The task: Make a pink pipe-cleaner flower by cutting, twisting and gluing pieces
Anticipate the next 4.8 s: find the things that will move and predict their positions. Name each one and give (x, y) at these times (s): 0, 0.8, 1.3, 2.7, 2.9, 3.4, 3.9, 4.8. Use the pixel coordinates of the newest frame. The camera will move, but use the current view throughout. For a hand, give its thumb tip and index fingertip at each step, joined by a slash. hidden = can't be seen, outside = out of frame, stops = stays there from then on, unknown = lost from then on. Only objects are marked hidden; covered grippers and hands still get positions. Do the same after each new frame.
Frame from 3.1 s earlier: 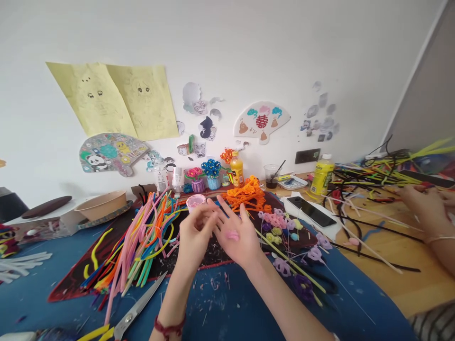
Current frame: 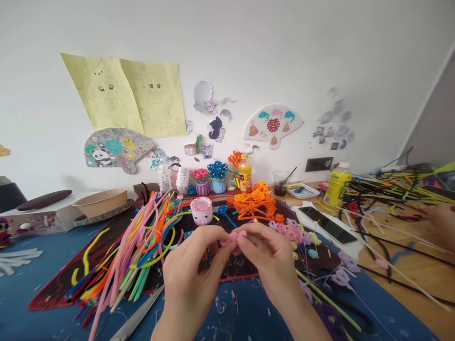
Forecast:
small pink pipe-cleaner piece: (233, 238) (230, 233) (228, 234) (231, 242) (231, 240) (229, 243) (236, 233) (227, 245)
left hand: (230, 242)/(231, 245) (226, 241)/(230, 243) (225, 237)/(224, 240) (231, 242)/(231, 242) (230, 239)/(230, 241) (232, 244)/(234, 242) (212, 287)/(214, 290) (226, 247)/(222, 250)
right hand: (238, 239)/(235, 237) (232, 236)/(227, 236) (228, 240)/(223, 235) (234, 238)/(226, 247) (237, 232)/(226, 243) (232, 239)/(228, 241) (238, 226)/(236, 230) (229, 243)/(225, 242)

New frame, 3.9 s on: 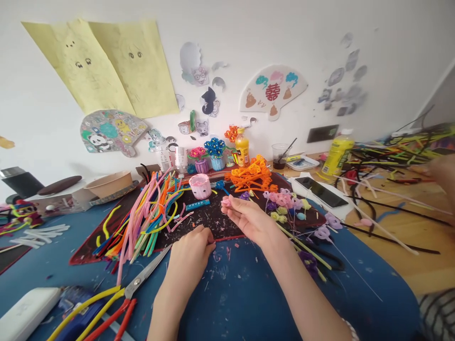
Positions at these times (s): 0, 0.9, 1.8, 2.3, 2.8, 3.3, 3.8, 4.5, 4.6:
small pink pipe-cleaner piece: (226, 202) (218, 211) (222, 210) (218, 210) (217, 210) (219, 211) (218, 214) hidden hidden
left hand: (209, 245)/(211, 247) (217, 214)/(214, 216) (215, 206)/(213, 211) (219, 211)/(214, 212) (218, 211)/(214, 209) (222, 215)/(223, 214) (215, 215)/(218, 229) (213, 215)/(219, 219) (213, 216)/(219, 223)
right hand: (227, 196)/(226, 199) (218, 209)/(217, 210) (223, 203)/(222, 204) (219, 206)/(217, 208) (217, 207)/(217, 205) (216, 209)/(219, 208) (213, 216)/(214, 214) (224, 195)/(214, 206) (223, 198)/(213, 207)

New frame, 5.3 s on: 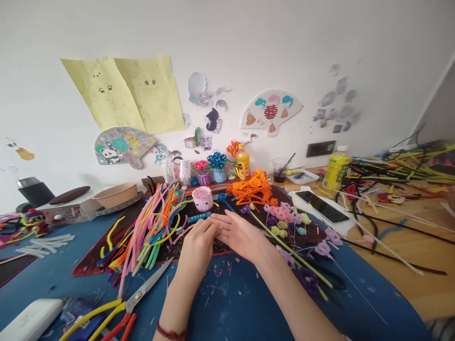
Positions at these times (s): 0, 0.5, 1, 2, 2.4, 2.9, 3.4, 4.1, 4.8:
small pink pipe-cleaner piece: hidden (209, 220) (217, 226) (219, 226) (217, 228) (216, 233) (215, 230) (216, 224) (214, 231)
left hand: (217, 229)/(223, 236) (209, 222)/(210, 224) (216, 227)/(217, 235) (220, 228)/(223, 236) (221, 234)/(220, 217) (214, 230)/(218, 237) (212, 227)/(216, 230) (217, 262)/(219, 268) (210, 228)/(210, 234)
right hand: (225, 211)/(212, 216) (221, 207)/(211, 217) (213, 227)/(216, 236) (216, 231)/(219, 233) (214, 229)/(216, 232) (210, 236)/(218, 240) (214, 226)/(212, 235) (216, 223)/(215, 226) (211, 229)/(211, 234)

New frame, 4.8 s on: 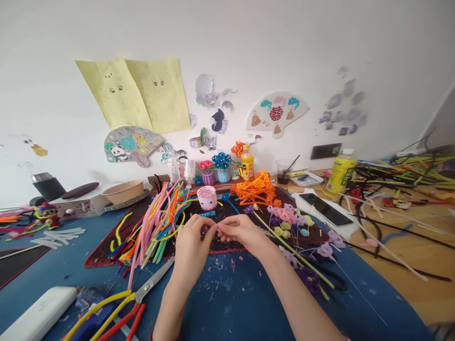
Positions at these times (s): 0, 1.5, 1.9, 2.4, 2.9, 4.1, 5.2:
left hand: (215, 226)/(215, 232) (211, 226)/(217, 230) (213, 228)/(219, 230) (218, 230)/(219, 222) (216, 228)/(220, 229) (219, 235)/(221, 240) (213, 229)/(215, 234)
right hand: (216, 227)/(216, 232) (220, 217)/(214, 230) (220, 218)/(217, 235) (218, 225)/(217, 231) (216, 225)/(218, 235) (216, 227)/(220, 237) (221, 220)/(217, 239)

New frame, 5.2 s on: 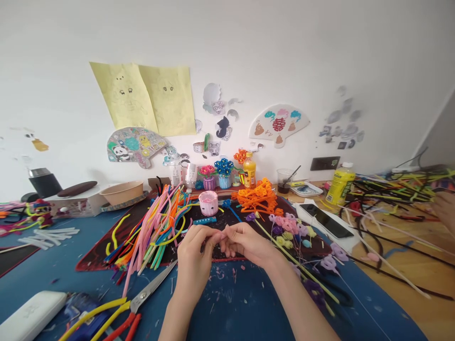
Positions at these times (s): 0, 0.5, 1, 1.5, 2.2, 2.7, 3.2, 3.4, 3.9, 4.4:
small pink pipe-cleaner piece: (223, 234) hidden hidden hidden (251, 228) (250, 227) (253, 229) stops
left hand: (218, 234)/(220, 239) (236, 237)/(238, 234) (245, 221)/(242, 198) (248, 202)/(253, 192) (256, 228)/(251, 225) (256, 225)/(250, 223) (251, 225)/(260, 226) (255, 227)/(260, 227) (251, 227)/(257, 233) (239, 223)/(257, 229)
right hand: (226, 224)/(221, 245) (237, 207)/(217, 205) (246, 204)/(218, 202) unknown

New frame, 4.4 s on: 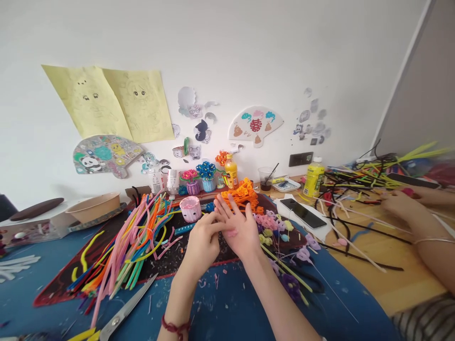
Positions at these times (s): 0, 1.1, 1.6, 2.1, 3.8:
left hand: (217, 229)/(236, 233) (234, 232)/(234, 237) (238, 233)/(229, 251) (225, 220)/(227, 225) unknown
right hand: (247, 202)/(228, 194) (249, 200)/(231, 192) (249, 200)/(231, 194) (246, 204)/(231, 197) (233, 211)/(227, 210)

